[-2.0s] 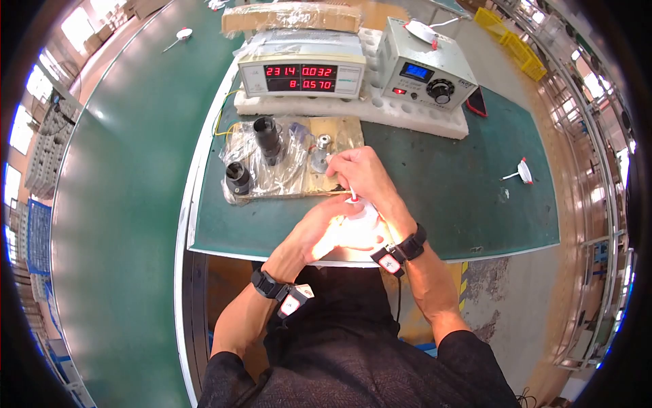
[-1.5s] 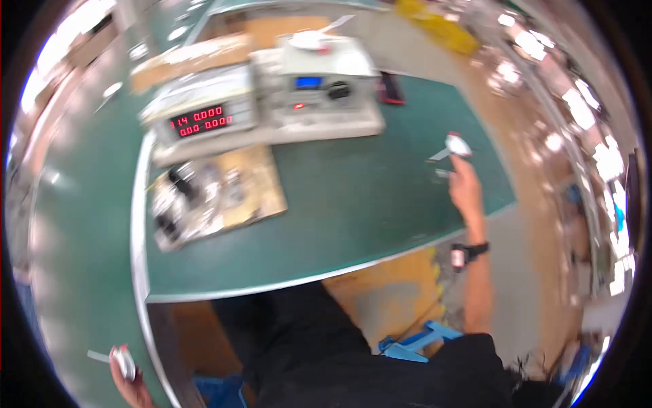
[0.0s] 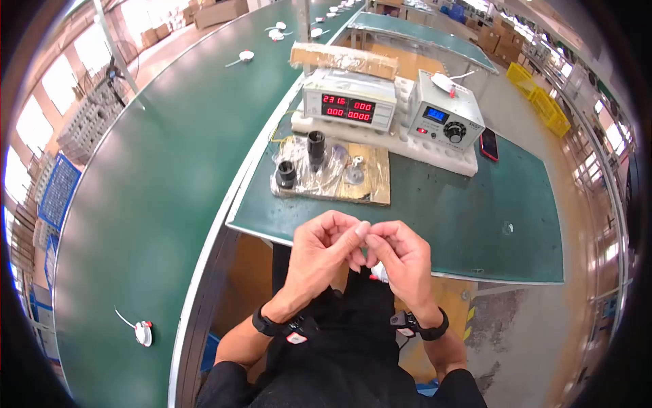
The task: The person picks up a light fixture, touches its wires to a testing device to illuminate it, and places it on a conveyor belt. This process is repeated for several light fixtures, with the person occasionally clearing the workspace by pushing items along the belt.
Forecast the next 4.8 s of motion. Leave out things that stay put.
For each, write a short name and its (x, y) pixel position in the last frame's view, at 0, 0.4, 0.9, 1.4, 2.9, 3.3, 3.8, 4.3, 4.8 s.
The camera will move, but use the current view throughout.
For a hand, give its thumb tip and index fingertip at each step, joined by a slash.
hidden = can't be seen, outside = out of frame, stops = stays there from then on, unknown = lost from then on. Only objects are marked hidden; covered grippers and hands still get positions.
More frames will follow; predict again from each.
round white light fixture with wire: (381, 271) (368, 270) (366, 261) (386, 240) (380, 226) (379, 224) stops
left hand: (362, 226)/(364, 231) (319, 200)/(328, 212) (339, 201)/(355, 205) (381, 225)/(385, 213) (386, 214)/(391, 205) (388, 212)/(390, 207) (387, 216)/(390, 208) (387, 217)/(390, 208) (380, 200)/(390, 207)
right hand: (372, 238)/(369, 235) (344, 237)/(337, 236) (360, 198)/(352, 205) (365, 177)/(365, 187) stops

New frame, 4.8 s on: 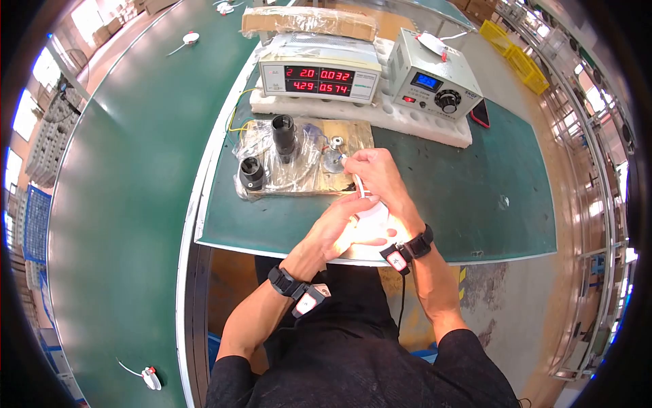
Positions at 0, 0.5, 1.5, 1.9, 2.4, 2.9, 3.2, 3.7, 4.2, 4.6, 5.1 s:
round white light fixture with wire: (371, 215) (372, 217) (182, 310) (154, 386) stops
left hand: (372, 196)/(383, 202) (367, 196)/(380, 201) (168, 314)/(160, 310) (178, 330)/(169, 324) (244, 285)/(244, 276) (225, 275)/(224, 267) (222, 273)/(218, 264) (201, 264)/(172, 247) (189, 260)/(170, 242) (204, 262)/(172, 240) (127, 340)/(116, 324)
right hand: (348, 164)/(350, 173) (347, 163)/(350, 174) (384, 176)/(382, 192) (360, 205)/(359, 222) (447, 232)/(437, 245) (444, 225)/(436, 235) (444, 225)/(436, 235) (441, 228)/(439, 235) (438, 231)/(431, 237) (440, 227)/(435, 236) (479, 135)/(481, 152)

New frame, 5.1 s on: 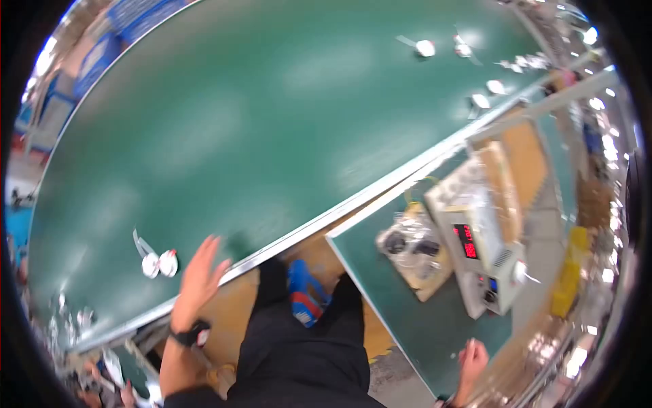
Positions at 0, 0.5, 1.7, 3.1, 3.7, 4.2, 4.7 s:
round white light fixture with wire: (425, 48) (425, 48) (434, 53) (215, 262) (353, 322) (340, 366) (396, 330)
left hand: (226, 264)/(217, 239) (183, 347)/(180, 331) (267, 391)/(275, 392) (221, 251)/(230, 251) (350, 285)/(352, 287) (353, 354)/(365, 344) (400, 338)/(406, 330)
right hand: (472, 342)/(466, 345) (451, 67)/(451, 82) (426, 55)/(427, 48) (214, 214)/(215, 215) (351, 305)/(348, 302) (369, 355)/(358, 351) (426, 305)/(416, 306)

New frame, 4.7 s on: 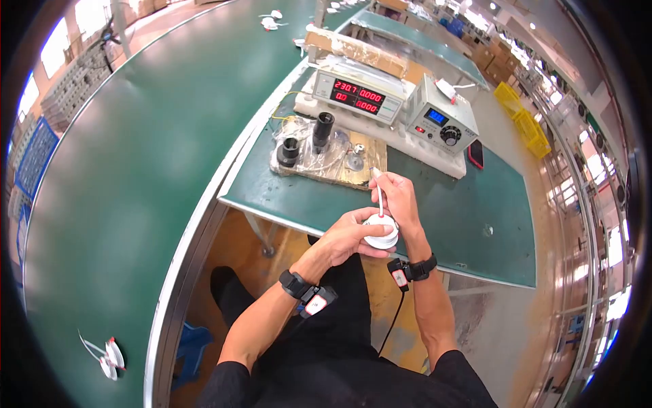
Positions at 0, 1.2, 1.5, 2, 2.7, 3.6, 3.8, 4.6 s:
round white light fixture with wire: (380, 232) (378, 203) (379, 204) (379, 206) (379, 205) (380, 207) (370, 210) (106, 382)
left hand: (389, 229)/(391, 220) (389, 201)/(390, 194) (391, 200)/(391, 193) (392, 202)/(391, 196) (393, 201)/(393, 196) (391, 197)/(392, 197) (370, 193)/(374, 197) (183, 340)/(176, 333)
right hand: (377, 172)/(371, 187) (367, 158)/(367, 175) (368, 159)/(367, 176) (367, 160)/(367, 176) (367, 161)/(367, 177) (367, 160)/(367, 176) (365, 161)/(363, 170) (221, 303)/(234, 307)

